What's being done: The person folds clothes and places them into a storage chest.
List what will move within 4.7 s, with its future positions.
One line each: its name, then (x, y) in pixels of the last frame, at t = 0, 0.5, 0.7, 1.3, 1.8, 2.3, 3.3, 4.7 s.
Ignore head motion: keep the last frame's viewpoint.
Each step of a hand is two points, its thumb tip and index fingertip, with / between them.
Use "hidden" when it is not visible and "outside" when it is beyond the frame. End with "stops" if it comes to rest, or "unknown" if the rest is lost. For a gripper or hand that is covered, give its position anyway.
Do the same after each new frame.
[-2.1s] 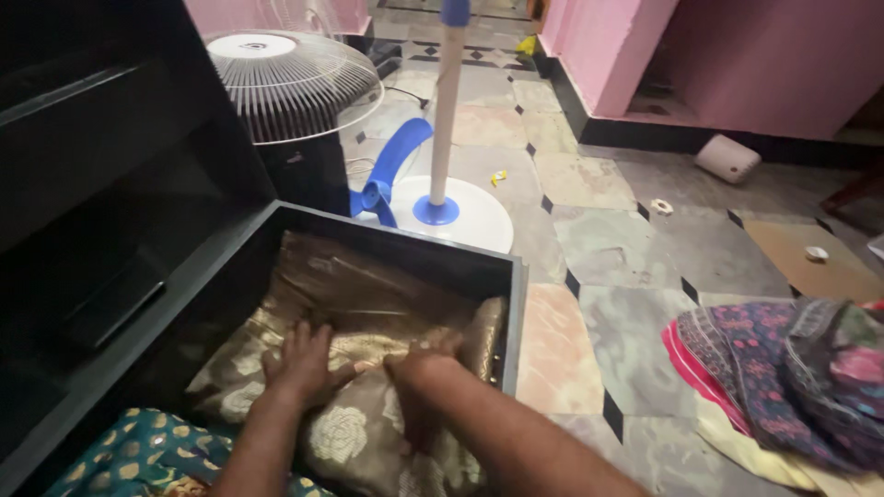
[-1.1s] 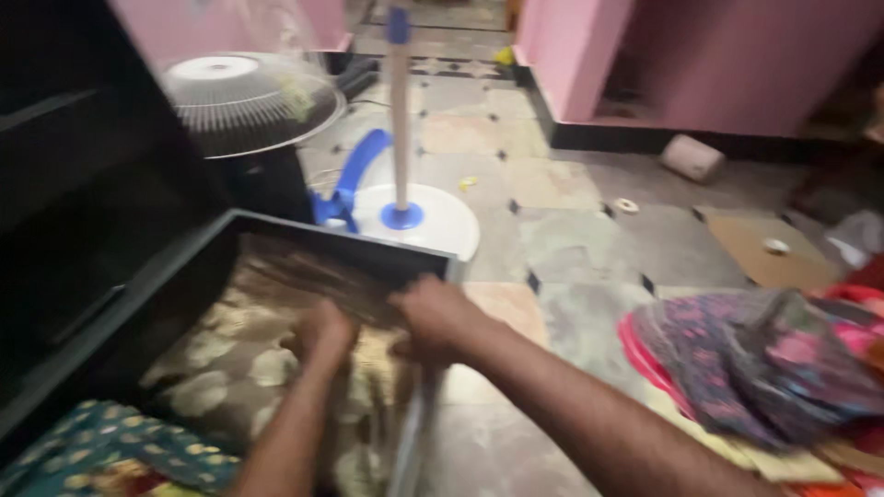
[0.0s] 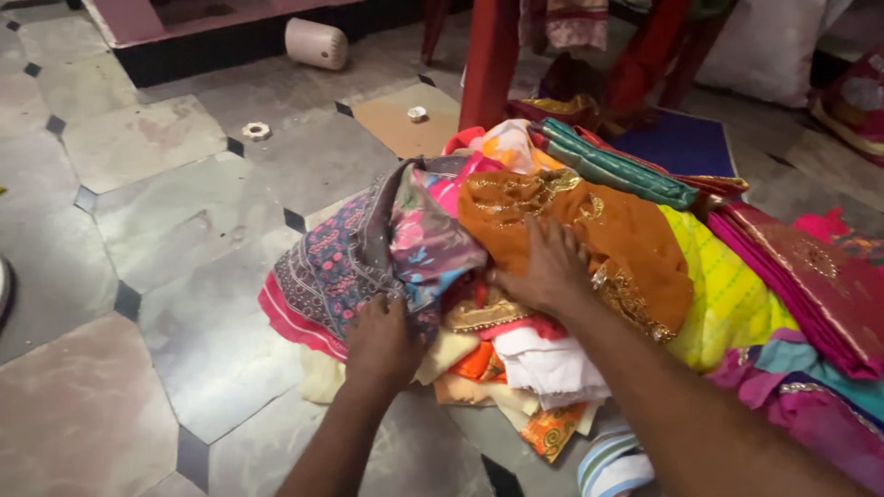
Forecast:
grey floral sari with pink border: (366, 262) (366, 273) (358, 269) (350, 262) (345, 261) (281, 322) (237, 347) (213, 383)
rust-brown cloth with gold embroidery: (587, 248) (628, 237) (602, 265) (622, 269) stops
left hand: (420, 338)/(400, 303) (433, 294)/(411, 277) (409, 244)/(410, 251) (340, 367)/(318, 354) (320, 382)/(267, 323) (180, 466)/(194, 437) (138, 474)/(162, 408) (160, 479)/(148, 424)
right hand: (501, 270)/(532, 202) (576, 187)/(589, 170) (523, 213)/(542, 194) (359, 342)/(346, 269) (286, 339)/(275, 333) (226, 441)/(220, 442) outside/(235, 462) (333, 260)/(354, 262)

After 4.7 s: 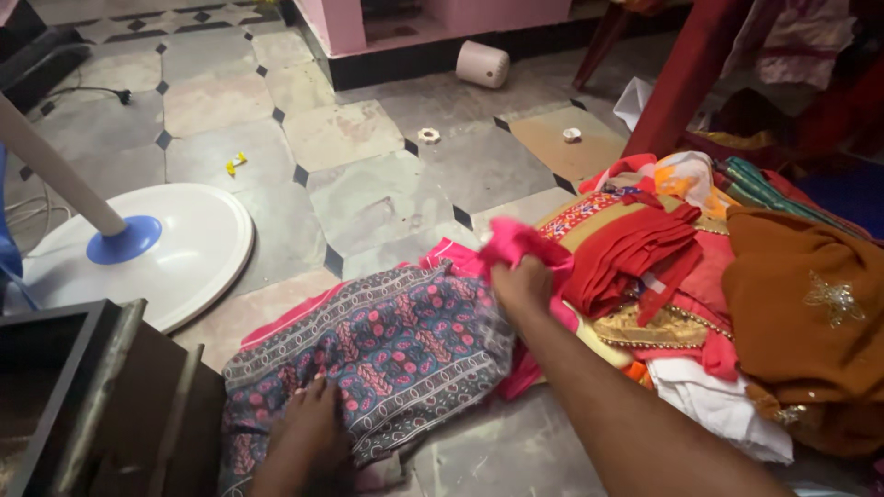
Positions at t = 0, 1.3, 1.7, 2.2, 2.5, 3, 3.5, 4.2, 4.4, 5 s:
grey floral sari with pink border: (380, 356) (398, 347) (368, 350) (337, 375) (340, 339) (375, 311) (403, 387) (465, 396) (461, 400) (289, 187)
left hand: (340, 428)/(332, 379) (389, 250)/(394, 239) (340, 235)/(364, 225) (294, 278)/(322, 247) (244, 252)/(275, 217) (284, 169)/(295, 145) (372, 319)/(357, 318) (438, 374)/(438, 359) (443, 372)/(438, 342) (194, 276)/(199, 255)
right hand: (497, 268)/(512, 273) (456, 315)/(474, 267) (476, 282)/(476, 266) (465, 335)/(467, 285) (488, 349)/(488, 292) (521, 263)/(512, 274) (597, 236)/(602, 243) (397, 316)/(397, 348) (434, 325)/(447, 336) outside

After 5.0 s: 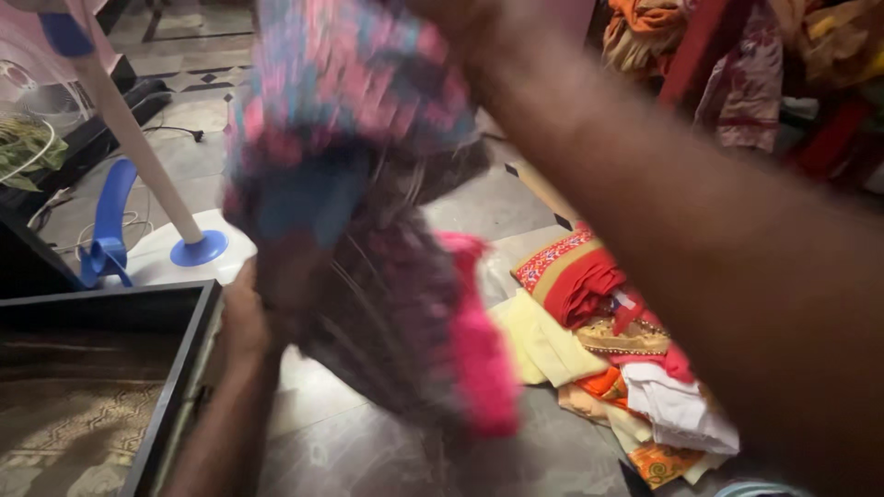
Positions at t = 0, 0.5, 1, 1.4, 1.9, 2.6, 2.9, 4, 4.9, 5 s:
grey floral sari with pink border: (366, 207) (457, 284) (493, 369) (490, 366) (482, 366) (476, 368) (493, 362) (424, 379) (383, 391) (389, 399)
left hand: (292, 265)/(292, 254) (332, 317)/(304, 303) (398, 399)/(370, 367) (407, 428)/(404, 411) (408, 371)/(395, 350) (383, 363)/(379, 371) (412, 360)/(399, 343) (375, 377)/(374, 362) (386, 367)/(380, 365) (392, 367)/(373, 364)
right hand: (347, 30)/(332, 42) (554, 195)/(544, 202) (607, 315)/(609, 311) (604, 312)/(605, 309) (593, 310)/(607, 305) (604, 319)/(608, 316) (604, 324)/(619, 317) (473, 351)/(490, 342) (395, 392)/(395, 375) (409, 363)/(410, 360)

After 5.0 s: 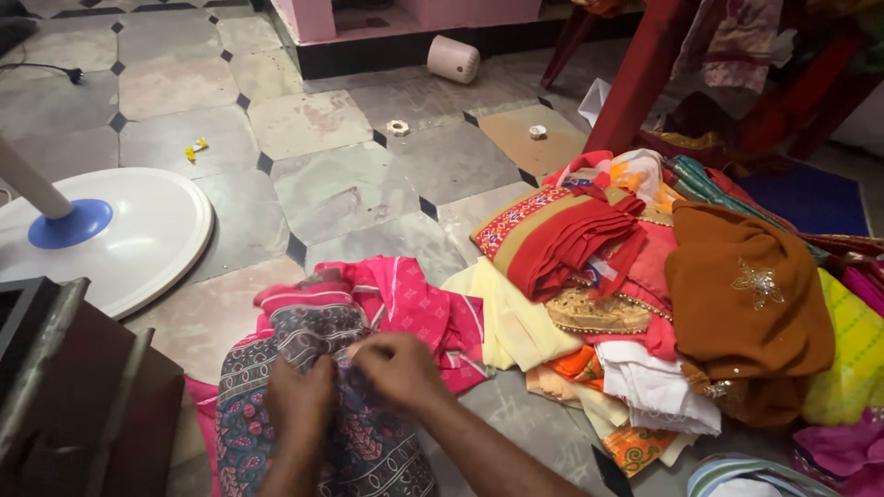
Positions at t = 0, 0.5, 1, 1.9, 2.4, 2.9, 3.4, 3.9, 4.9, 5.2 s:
grey floral sari with pink border: (325, 400) (343, 386) (323, 395) (370, 382) (366, 394) (345, 404) (353, 409) (350, 419) (364, 413) (351, 423)
left hand: (328, 358)/(303, 355) (397, 372)/(390, 353) (385, 337)/(385, 358) (418, 446)/(431, 407) (269, 441)/(299, 432) (293, 418)/(260, 412) (297, 417)/(279, 403) (302, 434)/(301, 416) (302, 446)/(296, 406) (296, 437)/(283, 405)
right hand: (346, 358)/(349, 350) (394, 348)/(397, 347) (384, 346)/(396, 345) (418, 374)/(390, 401) (485, 365)/(422, 365) (384, 400)/(389, 383) (407, 392)/(418, 372) (417, 410)/(437, 358) (342, 493)/(336, 453) (409, 371)/(438, 366)

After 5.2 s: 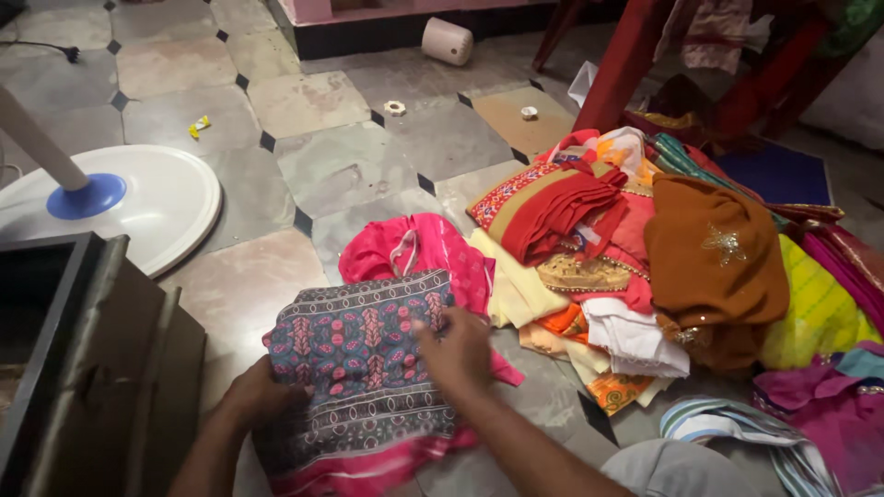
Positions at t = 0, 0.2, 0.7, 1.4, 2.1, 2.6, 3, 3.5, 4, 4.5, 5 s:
grey floral sari with pink border: (362, 373) (359, 377) (342, 380) (307, 353) (291, 347) (291, 347) (291, 347) (291, 344) (283, 343) (267, 350) (287, 357)
pink blouse with white trim: (418, 255) (418, 255) (418, 255) (418, 255) (433, 272) (433, 278) (432, 282) (435, 292) (430, 279) (491, 251) (466, 269)
folded magenta cloth: hidden hidden hidden hidden hidden hidden hidden hidden hidden (483, 216) (435, 274)
left hand: (307, 392)/(293, 365) (302, 395)/(296, 374) (291, 390)/(282, 375) (257, 373)/(219, 358) (414, 336)/(417, 302) (420, 353)/(414, 284) (413, 349)/(391, 283) (398, 320)/(363, 280) (380, 349)/(345, 318) (322, 338)/(318, 351) (389, 342)/(351, 335)
right hand: (414, 325)/(439, 322) (413, 362)/(470, 344) (382, 383)/(383, 375) (347, 335)/(372, 317) (445, 343)/(450, 320) (449, 331)/(455, 293) (471, 331)/(469, 318) (463, 319)/(478, 286) (466, 310)/(463, 294) (510, 265)/(503, 267) (484, 275)/(482, 268)

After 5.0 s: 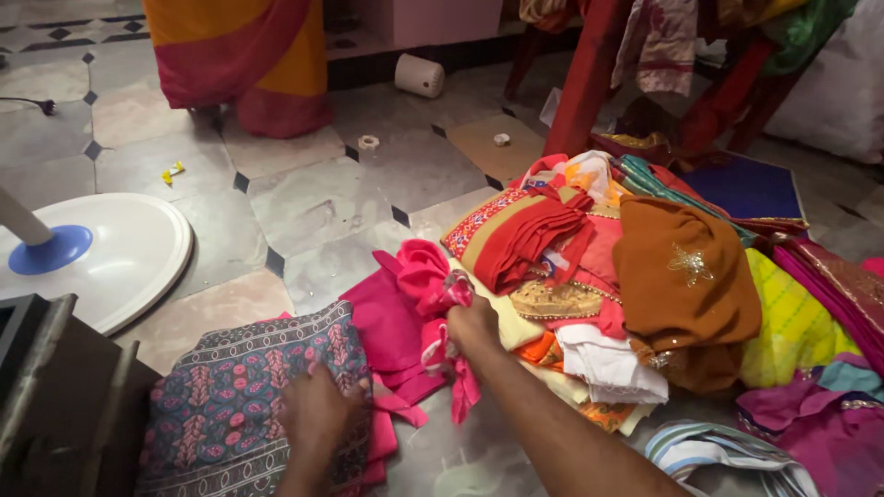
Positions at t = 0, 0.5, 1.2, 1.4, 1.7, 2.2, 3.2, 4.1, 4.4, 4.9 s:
grey floral sari with pink border: (256, 407) (263, 402) (217, 378) (208, 383) (274, 397) (264, 404) (351, 405) outside hidden outside
pink blouse with white trim: (439, 304) (433, 323) (308, 359) (299, 390) (383, 423) hidden hidden hidden hidden hidden
folded magenta cloth: (387, 324) (387, 324) (387, 324) (387, 324) (387, 324) (380, 263) (332, 307) stops
left hand: (363, 384)/(324, 378) (316, 374)/(310, 369) (185, 350)/(181, 336) (196, 355)/(192, 347) (292, 360)/(273, 350) (331, 424)/(306, 365) (304, 404)/(283, 402) outside unknown
right hand: (457, 308)/(456, 301) (439, 306)/(450, 311) (315, 308)/(299, 314) (280, 354)/(282, 370) (360, 361)/(371, 351) (399, 325)/(416, 305) (401, 377)/(411, 361) (138, 284)/(134, 277) outside outside

